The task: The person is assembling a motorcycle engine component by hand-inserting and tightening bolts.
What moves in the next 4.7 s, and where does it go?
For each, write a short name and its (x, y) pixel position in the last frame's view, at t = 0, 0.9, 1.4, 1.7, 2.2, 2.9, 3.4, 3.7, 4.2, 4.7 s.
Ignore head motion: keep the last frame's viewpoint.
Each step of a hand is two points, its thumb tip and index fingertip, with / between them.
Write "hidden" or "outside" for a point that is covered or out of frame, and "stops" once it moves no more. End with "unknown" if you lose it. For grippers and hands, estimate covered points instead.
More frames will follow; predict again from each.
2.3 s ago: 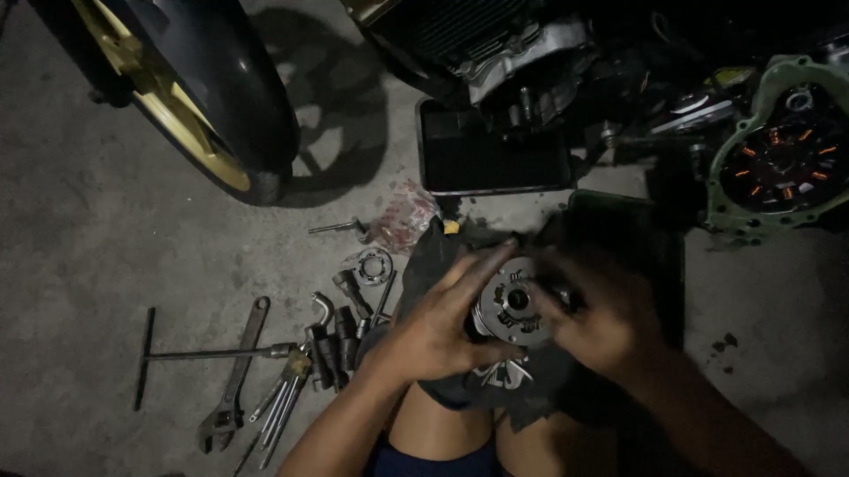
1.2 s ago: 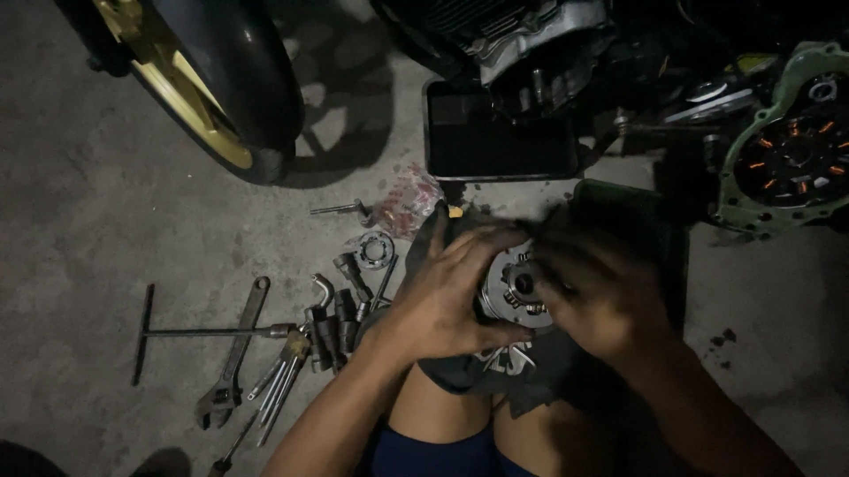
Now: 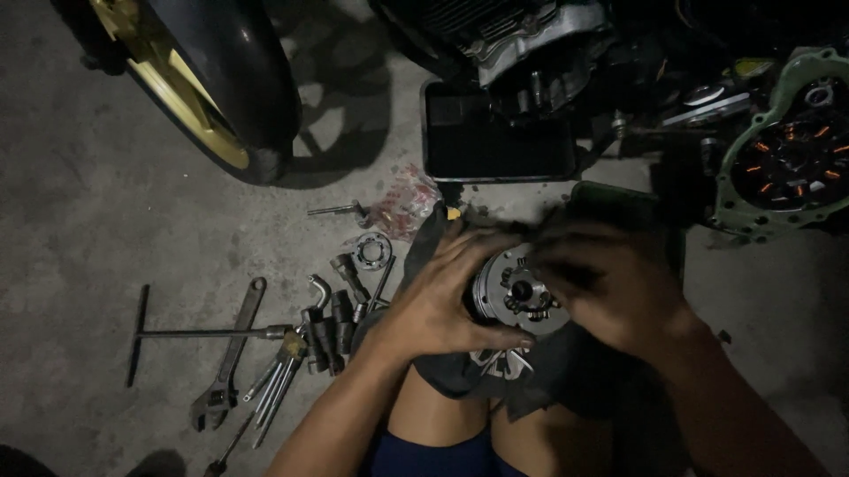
left hand: (523, 348)/(517, 242) (519, 351)/(521, 272) (519, 347)/(508, 293) (515, 353)/(502, 299) (516, 353)/(508, 267) (504, 346)/(514, 240) (492, 321)/(490, 254) (488, 308)/(493, 253) (503, 336)/(501, 250) (512, 355)/(507, 240)
right hand: (544, 285)/(535, 258) (545, 291)/(529, 267) (536, 290)/(530, 268) (539, 293)/(531, 267) (541, 284)/(537, 253) (554, 350)/(562, 278) (515, 358)/(555, 265) (521, 347)/(558, 266) (714, 277)/(740, 243) (593, 333)/(598, 306)

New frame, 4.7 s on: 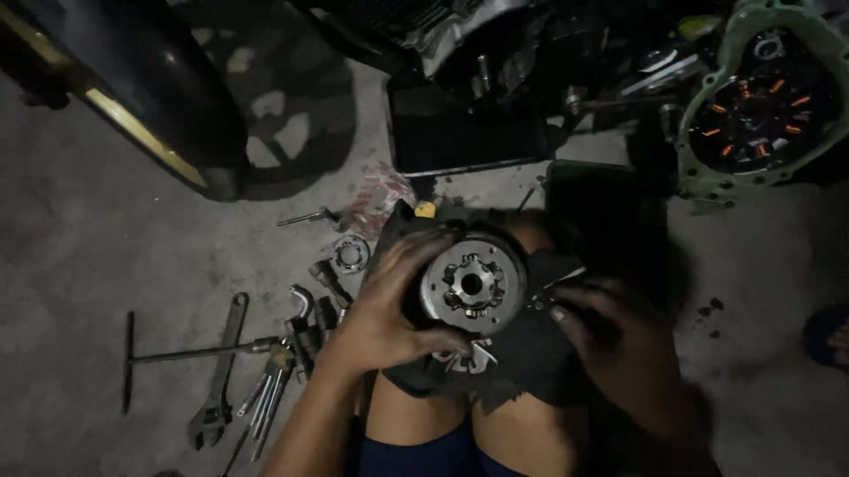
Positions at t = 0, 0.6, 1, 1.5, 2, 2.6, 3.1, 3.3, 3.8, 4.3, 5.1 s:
small metal bolt: (539, 302) (549, 290) (476, 274) (461, 266) (462, 261) (461, 265) (488, 270) (483, 270) (488, 267) (491, 264) (496, 259)
left hand: (470, 355)/(453, 240) (476, 358)/(456, 238) (455, 362)/(474, 261) (455, 350)/(467, 265) (453, 347)/(463, 264) (456, 354)/(464, 258) (452, 352)/(461, 269) (447, 348)/(462, 266) (432, 346)/(460, 258) (419, 329)/(494, 258) (424, 319)/(483, 259)
right hand: (559, 322)/(561, 295) (561, 299)/(575, 288) (496, 282)/(491, 255) (491, 287)/(477, 258) (492, 287)/(482, 263) (486, 273)/(482, 252) (504, 270)/(512, 242) (508, 271)/(505, 241) (511, 270)/(508, 245) (510, 268)/(523, 241) (510, 262)/(524, 239)

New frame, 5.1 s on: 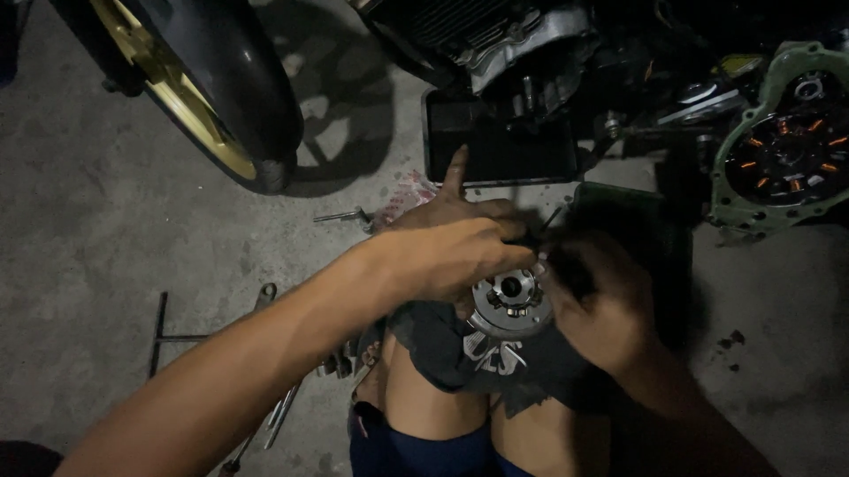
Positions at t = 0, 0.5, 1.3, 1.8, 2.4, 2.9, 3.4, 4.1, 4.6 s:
right hand: (549, 264)/(566, 242) (528, 279)/(529, 259) (531, 291)/(551, 243) (529, 283)/(526, 261) (528, 286)/(533, 263) (529, 276)/(533, 261) (535, 281)/(526, 252) (542, 270)/(523, 245) (549, 275)/(531, 259)

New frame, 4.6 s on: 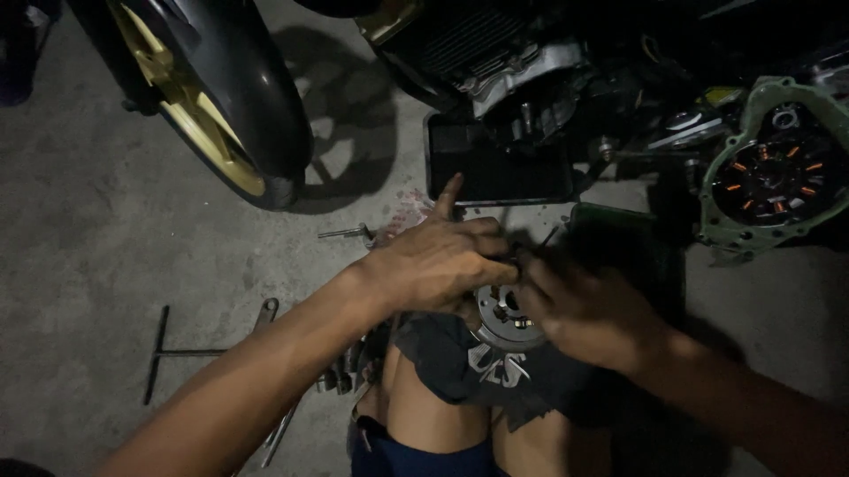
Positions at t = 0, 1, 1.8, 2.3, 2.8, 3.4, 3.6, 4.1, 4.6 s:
left hand: (461, 323)/(511, 278) (490, 340)/(505, 259) (530, 346)/(504, 262) (531, 344)/(505, 262) (523, 343)/(502, 266) (522, 345)/(504, 315) (510, 348)/(507, 314) (517, 341)/(500, 319) (522, 346)/(500, 316)
right hand: (550, 289)/(532, 273) (522, 293)/(532, 275) (539, 300)/(542, 282) (523, 292)/(524, 282) (531, 288)/(528, 272) (539, 294)/(529, 272) (532, 284)/(524, 277) (526, 297)/(525, 279) (518, 293)/(521, 293)

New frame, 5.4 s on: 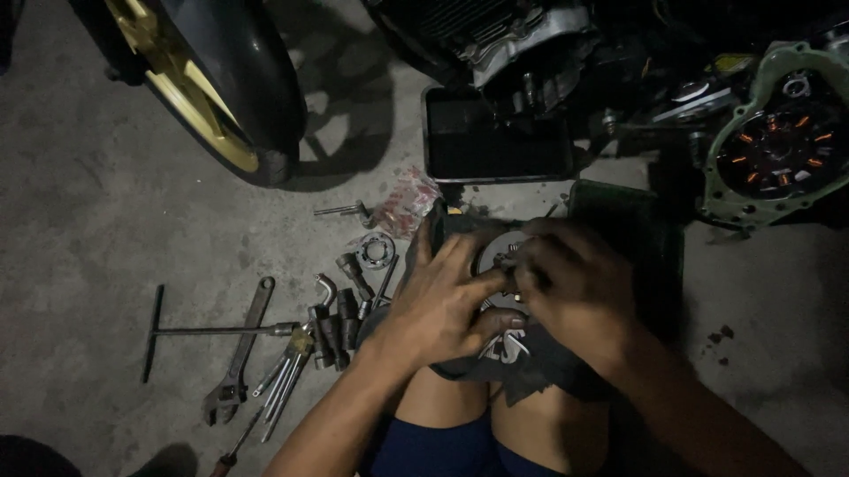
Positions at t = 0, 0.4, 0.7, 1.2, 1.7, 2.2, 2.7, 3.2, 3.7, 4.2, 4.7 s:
right hand: (521, 270)/(521, 262) (525, 265)/(524, 254) (524, 266)/(523, 259) (528, 261)/(523, 253) (534, 263)/(524, 249) (530, 268)/(523, 247) (521, 271)/(518, 252) (524, 268)/(519, 248) (529, 259)/(523, 243) (529, 274)/(520, 252) (529, 273)/(523, 250)

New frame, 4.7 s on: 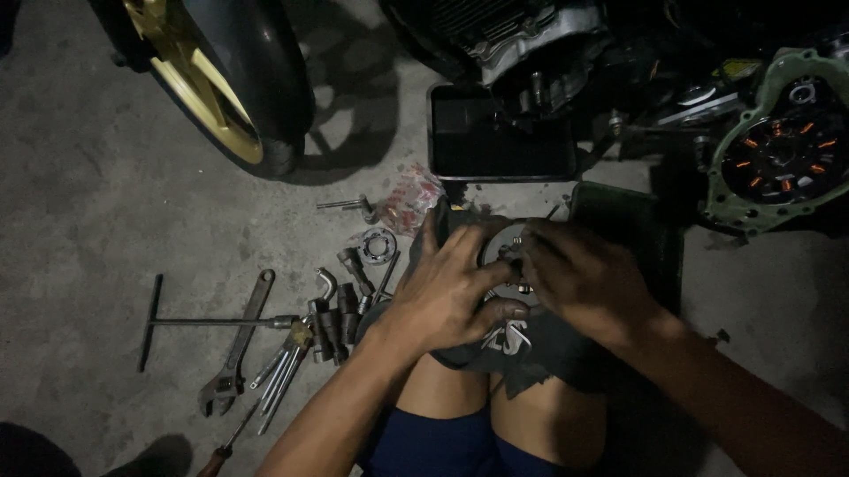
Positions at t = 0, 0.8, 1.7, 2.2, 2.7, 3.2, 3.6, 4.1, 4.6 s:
left hand: (524, 309)/(499, 282) (524, 308)/(504, 281) (498, 323)/(521, 245) (506, 325)/(506, 245) (508, 324)/(508, 249) stops
right hand: (533, 268)/(528, 245) (535, 276)/(532, 244) (556, 263)/(562, 229) (532, 263)/(538, 240) (532, 263)/(528, 237) (533, 257)/(522, 251) (529, 260)/(529, 236) (532, 264)/(527, 242) (532, 265)/(528, 246)

